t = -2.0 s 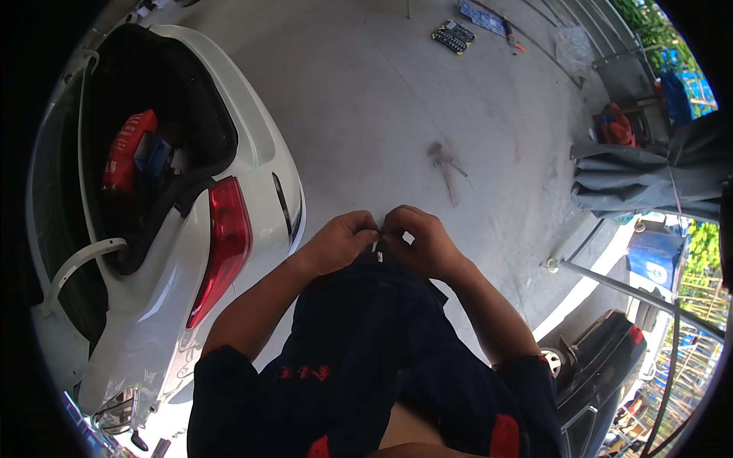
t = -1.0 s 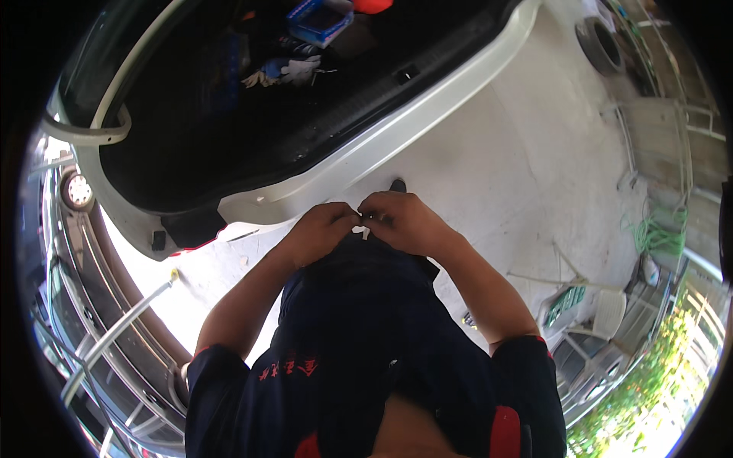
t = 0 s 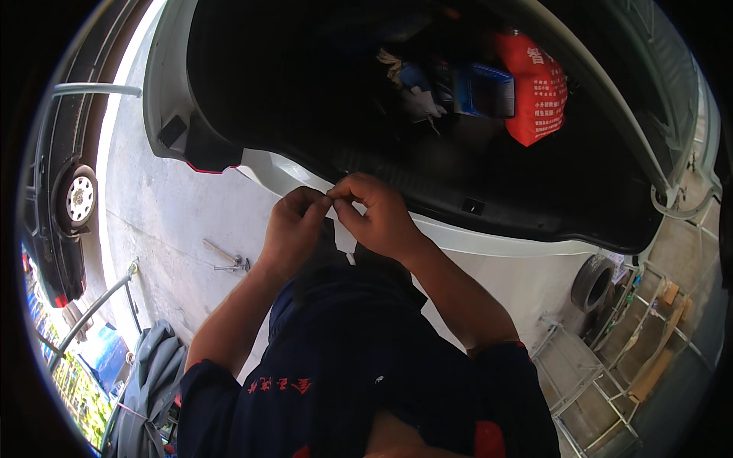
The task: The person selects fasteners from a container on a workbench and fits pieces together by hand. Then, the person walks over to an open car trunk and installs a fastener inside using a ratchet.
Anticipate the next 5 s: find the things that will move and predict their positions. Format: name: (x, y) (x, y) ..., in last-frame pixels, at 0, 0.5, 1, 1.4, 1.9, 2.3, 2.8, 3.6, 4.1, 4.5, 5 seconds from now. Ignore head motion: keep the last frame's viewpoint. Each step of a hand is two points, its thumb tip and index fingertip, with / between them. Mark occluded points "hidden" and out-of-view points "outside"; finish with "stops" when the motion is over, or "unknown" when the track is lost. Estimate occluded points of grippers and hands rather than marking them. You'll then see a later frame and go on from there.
small metal fastener: (329, 197) (321, 125) hidden hidden hidden hidden hidden hidden hidden hidden hidden
left hand: (324, 203)/(329, 208) (269, 159)/(285, 144) (262, 103)/(262, 101) (254, 112)/(255, 112) (245, 123)/(246, 125) (249, 123)/(254, 120) (252, 121)/(258, 118) stops
right hand: (338, 204)/(333, 199) (322, 129)/(315, 122) (286, 113)/(283, 104) (283, 131)/(279, 119) (281, 136)/(277, 122) (279, 141)/(276, 130) (277, 140)/(276, 126) (274, 136)/(274, 128) (279, 135)/(281, 124) stops

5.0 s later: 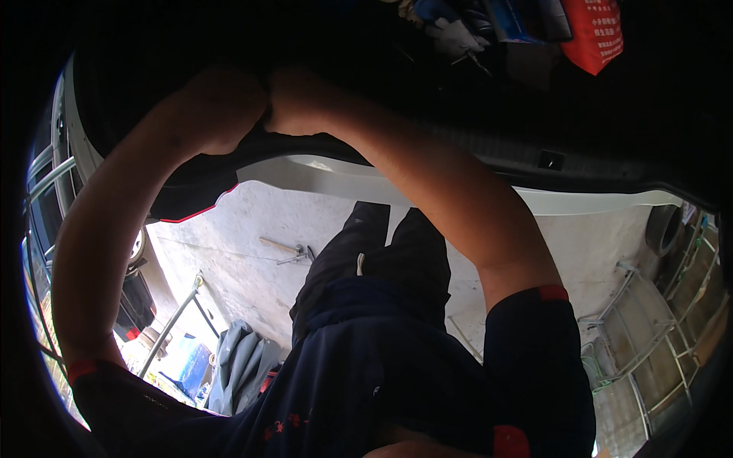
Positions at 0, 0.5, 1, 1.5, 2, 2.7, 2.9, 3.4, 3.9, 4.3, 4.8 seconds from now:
chrome ratchet wrench: (470, 55) (470, 55) (470, 55) (470, 55) (470, 55) (470, 55) (473, 63) (464, 71) (458, 71) (476, 76) (477, 79)
left hand: (229, 122)/(236, 117) (231, 120)/(241, 112) (226, 121)/(232, 119) (228, 125)/(230, 123) (233, 121)/(241, 116) (220, 132)/(222, 131) (222, 129)/(225, 130) (220, 131)/(226, 131) (218, 130)/(224, 131) (225, 122)/(230, 123) (229, 122)/(244, 117)
right hand: (271, 122)/(271, 107) (281, 119)/(278, 109) (279, 124)/(277, 117) (290, 122)/(272, 127) (294, 124)/(280, 134) (482, 76)/(486, 65) (473, 74)/(475, 66) (455, 53)/(453, 61) (444, 61)/(446, 63) (463, 54)/(461, 68) (465, 59)/(462, 68)

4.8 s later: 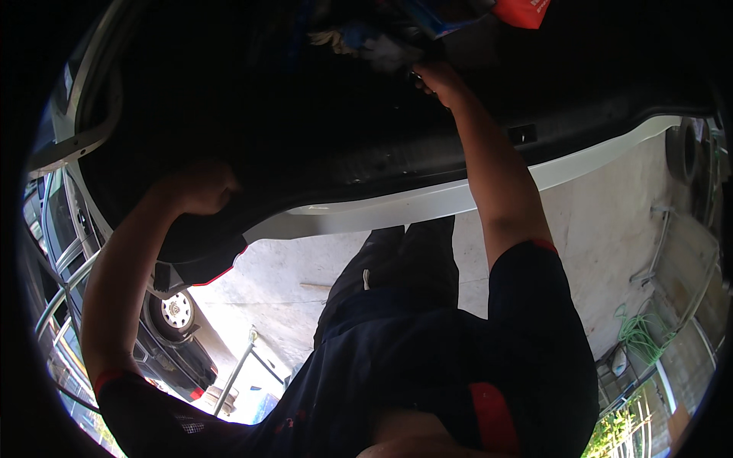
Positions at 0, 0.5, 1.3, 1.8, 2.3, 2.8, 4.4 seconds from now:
chrome ratchet wrench: (423, 82) (296, 162) (279, 197) (277, 202) (286, 177) (315, 134) (265, 136)
left hand: (225, 193)/(237, 186) (227, 194)/(233, 194) (228, 197)/(231, 198) (228, 196)/(234, 195) (227, 194)/(232, 196) (230, 196)/(236, 195) (225, 208)/(226, 209)
right hand: (410, 67)/(411, 76) (301, 164)/(294, 166) (290, 196)/(292, 201) (291, 181)/(295, 191) (291, 193)/(294, 195) (292, 180)/(296, 189) (257, 115)/(255, 132)

